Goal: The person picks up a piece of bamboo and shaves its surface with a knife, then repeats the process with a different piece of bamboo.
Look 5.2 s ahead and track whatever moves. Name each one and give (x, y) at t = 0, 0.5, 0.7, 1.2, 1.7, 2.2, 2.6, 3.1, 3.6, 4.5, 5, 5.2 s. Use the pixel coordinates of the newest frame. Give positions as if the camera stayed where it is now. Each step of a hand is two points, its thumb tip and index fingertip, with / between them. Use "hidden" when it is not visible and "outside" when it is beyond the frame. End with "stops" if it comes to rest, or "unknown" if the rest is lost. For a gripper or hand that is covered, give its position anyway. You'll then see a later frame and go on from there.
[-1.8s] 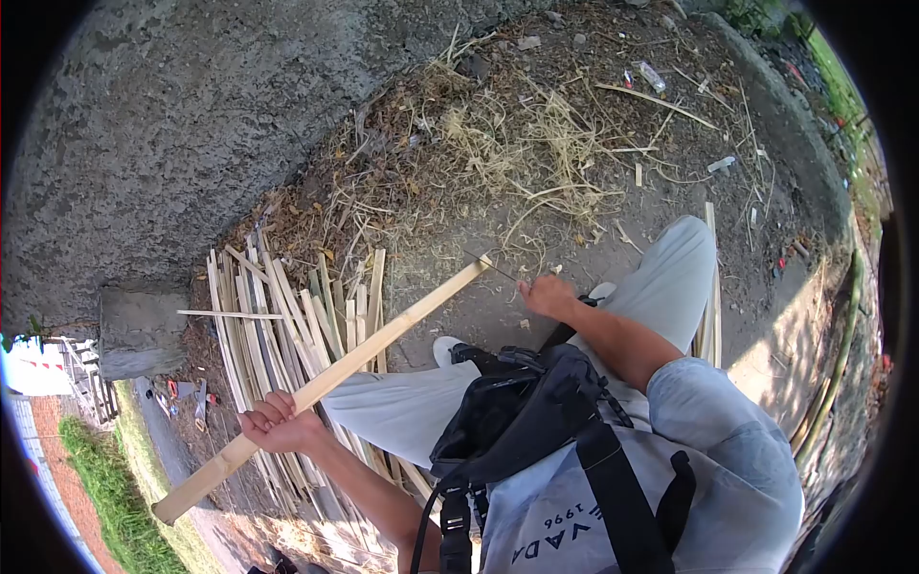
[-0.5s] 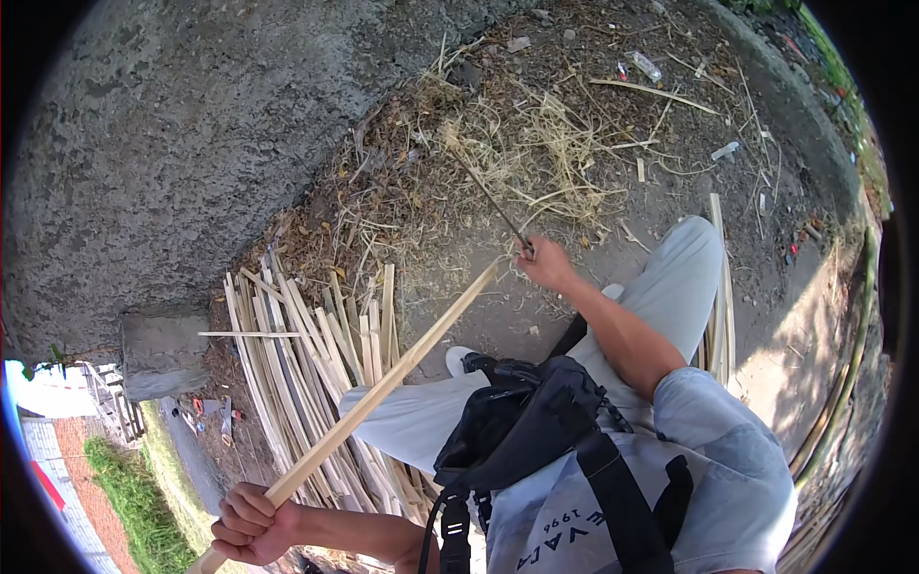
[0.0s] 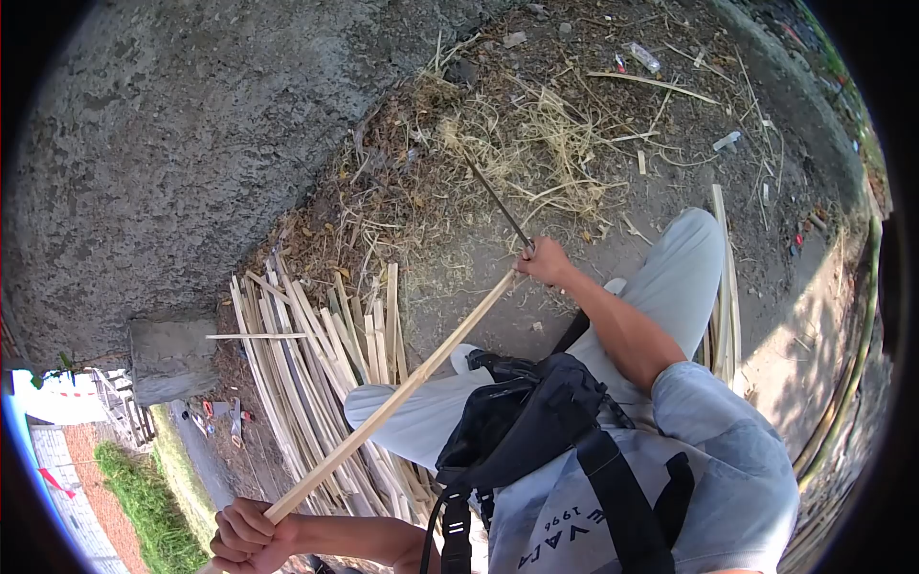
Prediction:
long split bamboo strip: (379, 413) (377, 402) (369, 406) (367, 399) (373, 394) (375, 394) (377, 395) (364, 392) (359, 393) (360, 393) (322, 407) (297, 376)
long dark-bladed knife: (508, 215) (528, 215) (526, 202) (494, 209) (509, 199) (498, 202) (510, 196) (549, 185) (517, 202) (561, 186) stops
left hand: (213, 560)/(246, 554) (197, 553)/(231, 552) (191, 547)/(225, 550) (196, 550)/(231, 552) (199, 548)/(236, 549) (202, 552)/(237, 550) (202, 547)/(239, 548) (195, 545)/(230, 549) (204, 540)/(238, 545) (194, 512)/(226, 526) (204, 470)/(234, 484) (202, 407)/(230, 423)
right hand: (517, 267)/(529, 261) (518, 251)/(526, 255) (534, 248)/(543, 250) (505, 262)/(517, 256) (506, 258)/(517, 251) (509, 256)/(523, 255) (518, 250)/(524, 249) (552, 225)/(555, 226) (506, 255)/(521, 252) (546, 230)/(551, 232) stops

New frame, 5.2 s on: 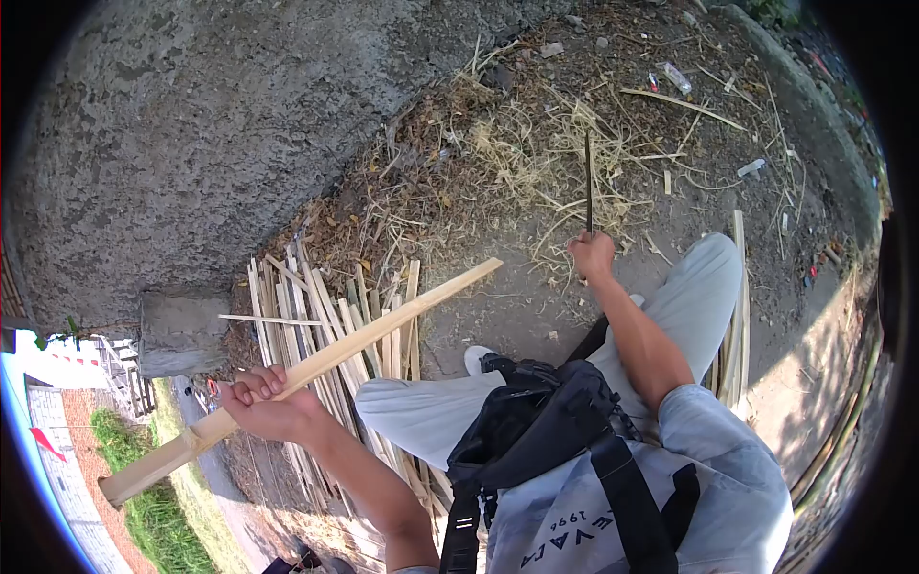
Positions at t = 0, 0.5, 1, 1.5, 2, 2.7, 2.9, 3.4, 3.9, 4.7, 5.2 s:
long split bamboo strip: (320, 362) (297, 279) (294, 268) (300, 248) (309, 266) (319, 301) (321, 303) (328, 301) (319, 290) (333, 278) (325, 291)
long dark-bladed knife: (589, 201) (587, 207) (570, 213) (484, 264) (407, 259) (446, 273) (418, 279) (432, 279) (466, 271) (455, 273) (432, 276)
left hand: (219, 385)/(247, 403) (244, 259)/(266, 267) (244, 235)/(247, 230) (239, 214)/(283, 238) (256, 224)/(297, 267) (256, 279)/(291, 308) (256, 287)/(290, 316) (258, 282)/(291, 311) (254, 260)/(290, 291) (275, 242)/(317, 285) (262, 264)/(295, 296)
right hand: (577, 239)/(580, 242) (572, 237)/(577, 246) (562, 239)/(568, 255) (484, 274)/(504, 295) (454, 283)/(464, 310) (462, 287)/(474, 315) (456, 299)/(466, 324) (454, 292)/(465, 329) (478, 292)/(487, 325) (475, 294)/(481, 321) (465, 298)/(465, 326)

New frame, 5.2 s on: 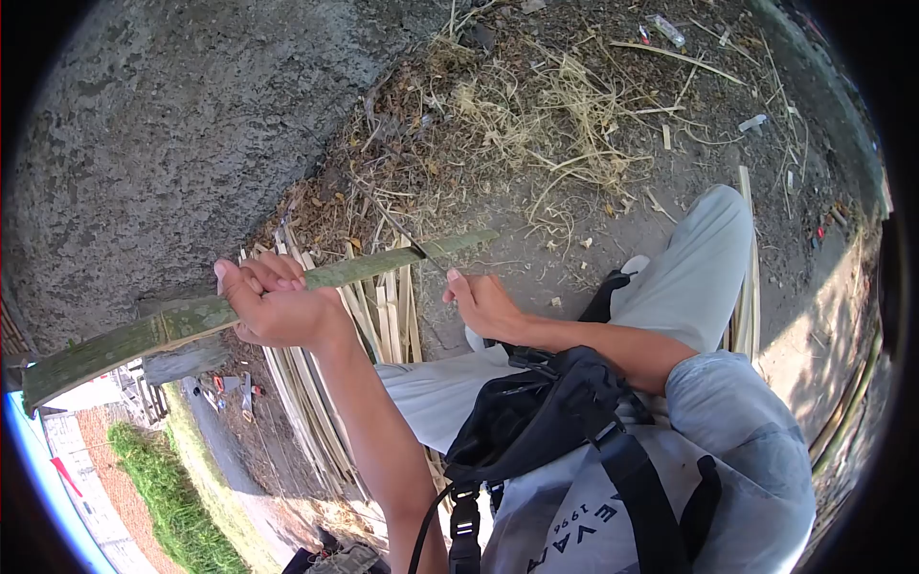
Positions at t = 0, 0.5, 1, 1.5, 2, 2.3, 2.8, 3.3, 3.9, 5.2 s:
long split bamboo strip: (290, 286) (274, 314) (254, 308) (269, 311) (276, 320) (287, 328) (279, 322) (240, 266) (265, 240) (289, 284)
long dark-bladed knife: (419, 251) (435, 258) (419, 249) (433, 252) (444, 253) (445, 254) (504, 246) (529, 224) (365, 219) (403, 246)
left hand: (218, 264)/(258, 295) (207, 301)/(252, 326) (205, 283)/(243, 300) (206, 289)/(242, 311) (217, 306)/(265, 334) (219, 327)/(264, 353) (196, 342)/(238, 336) (178, 264)/(221, 245) (181, 245)/(236, 251) (207, 292)/(244, 320)
right hand: (457, 272)/(460, 302) (456, 292)/(464, 280) (442, 270)/(451, 271) (449, 264)/(457, 264) (456, 269)/(466, 269) (455, 269)/(465, 268) (520, 266)/(531, 270) (539, 248)/(553, 257) (411, 242)/(424, 245) (429, 252)/(441, 252)

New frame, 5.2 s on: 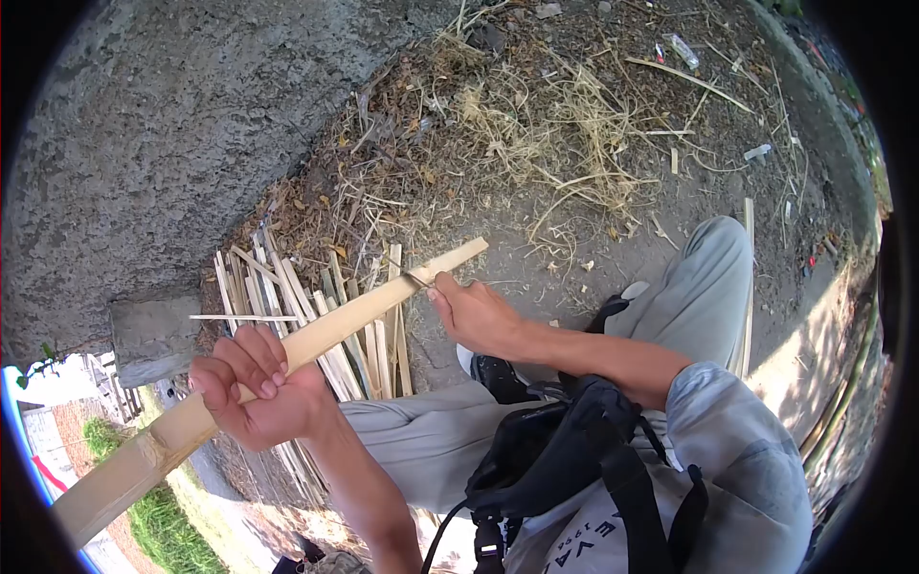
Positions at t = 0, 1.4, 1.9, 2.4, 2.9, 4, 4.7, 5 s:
long split bamboo strip: (293, 350) (324, 332) (319, 326) (311, 326) (280, 332) (272, 377) (289, 358) (283, 359)
long dark-bladed knife: (411, 277) (457, 272) (457, 272) (508, 261) (459, 266) (429, 281) (440, 274) (457, 261)
left hand: (190, 367)/(240, 397) (192, 367)/(239, 397) (182, 354)/(228, 388) (181, 347)/(226, 382) (171, 344)/(220, 377) (193, 378)/(249, 408) (186, 375)/(241, 404) (183, 377)/(235, 407)
right hand: (441, 287)/(452, 285) (494, 301)/(501, 302) (497, 312)/(504, 310) (524, 289)/(532, 291) (495, 296)/(504, 298) (449, 295)/(458, 297) (466, 295)/(475, 298) (470, 284)/(478, 289)

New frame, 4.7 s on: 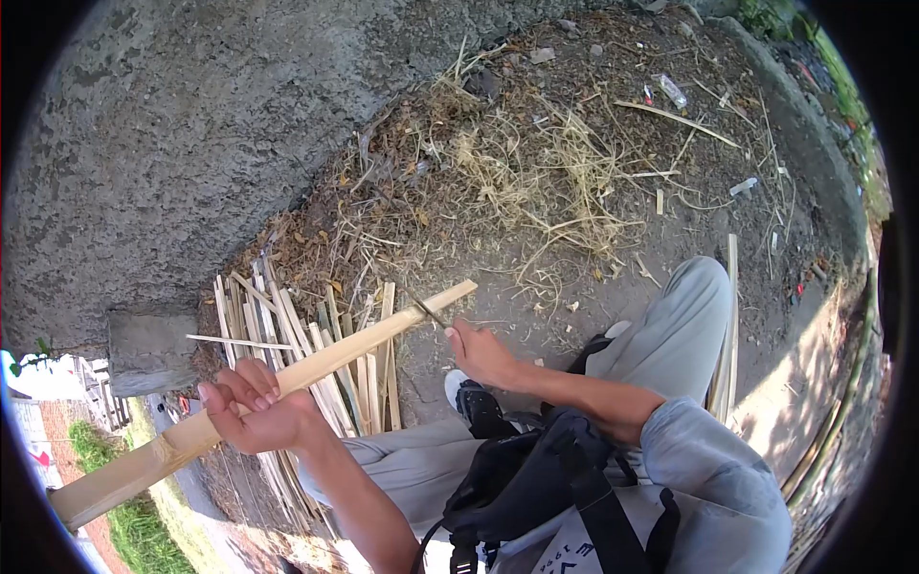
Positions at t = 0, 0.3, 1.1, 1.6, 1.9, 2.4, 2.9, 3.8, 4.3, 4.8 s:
long split bamboo strip: (287, 380) (282, 380) (293, 389) (298, 380) (304, 377) (311, 364) (311, 380) (308, 383) (294, 410) (343, 416)
long dark-bladed knife: (428, 313) (445, 301) (435, 308) (432, 315) (446, 304) (436, 315) (395, 327) (433, 316) (430, 330) (466, 341)
left hand: (195, 386)/(242, 416) (192, 388)/(236, 419) (196, 399)/(236, 426) (203, 403)/(242, 431) (197, 394)/(236, 424) (196, 382)/(232, 413) (201, 405)/(238, 431) (205, 412)/(239, 438) (204, 423)/(250, 455) (234, 424)/(284, 460)
right hand: (452, 333)/(460, 337) (455, 324)/(464, 328) (449, 323)/(459, 325) (457, 335)/(465, 337) (458, 319)/(469, 321) (467, 342)/(476, 340) (434, 348)/(445, 347) (454, 334)/(461, 337) (457, 346)/(470, 349) (499, 358)/(503, 358)

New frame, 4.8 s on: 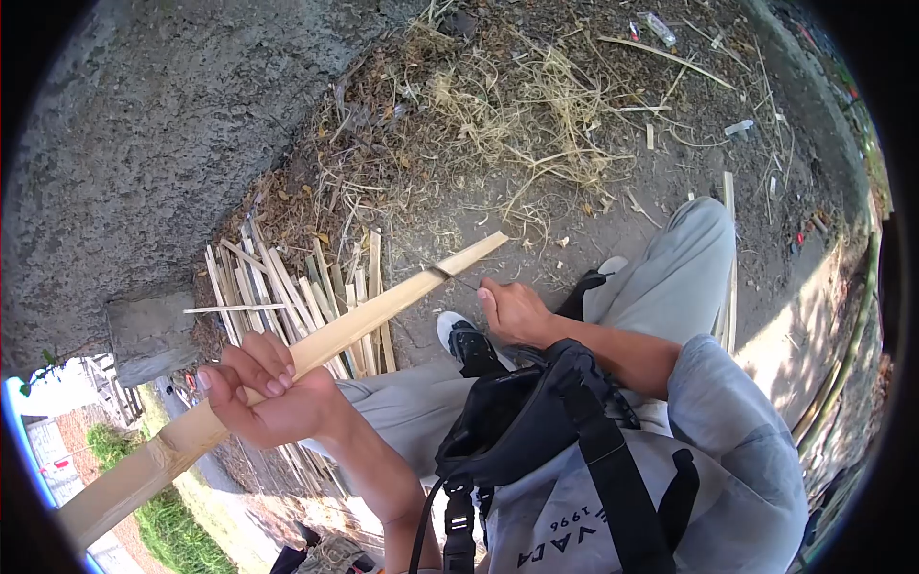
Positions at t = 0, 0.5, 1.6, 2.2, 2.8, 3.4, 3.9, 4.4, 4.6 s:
long split bamboo strip: (304, 354) (309, 321) (354, 321) (336, 340) (346, 342) (325, 342) (307, 354) (313, 346) (309, 347)
long dark-bladed knife: (447, 277) (445, 259) (489, 249) (489, 249) (473, 261) (497, 245) (476, 250) (504, 249) (502, 256)
left hand: (197, 372)/(249, 406) (197, 313)/(263, 364) (210, 338)/(273, 385) (202, 373)/(257, 406) (212, 390)/(269, 417) (201, 377)/(250, 408) (191, 393)/(234, 422) (194, 387)/(234, 414) (195, 387)/(234, 413)
right hand: (481, 293)/(487, 294) (478, 272)/(490, 291) (510, 270)/(519, 288) (511, 272)/(520, 289) (502, 276)/(512, 291) (517, 269)/(528, 280) (505, 269)/(515, 282) (525, 273)/(538, 284) (524, 284)/(538, 294)

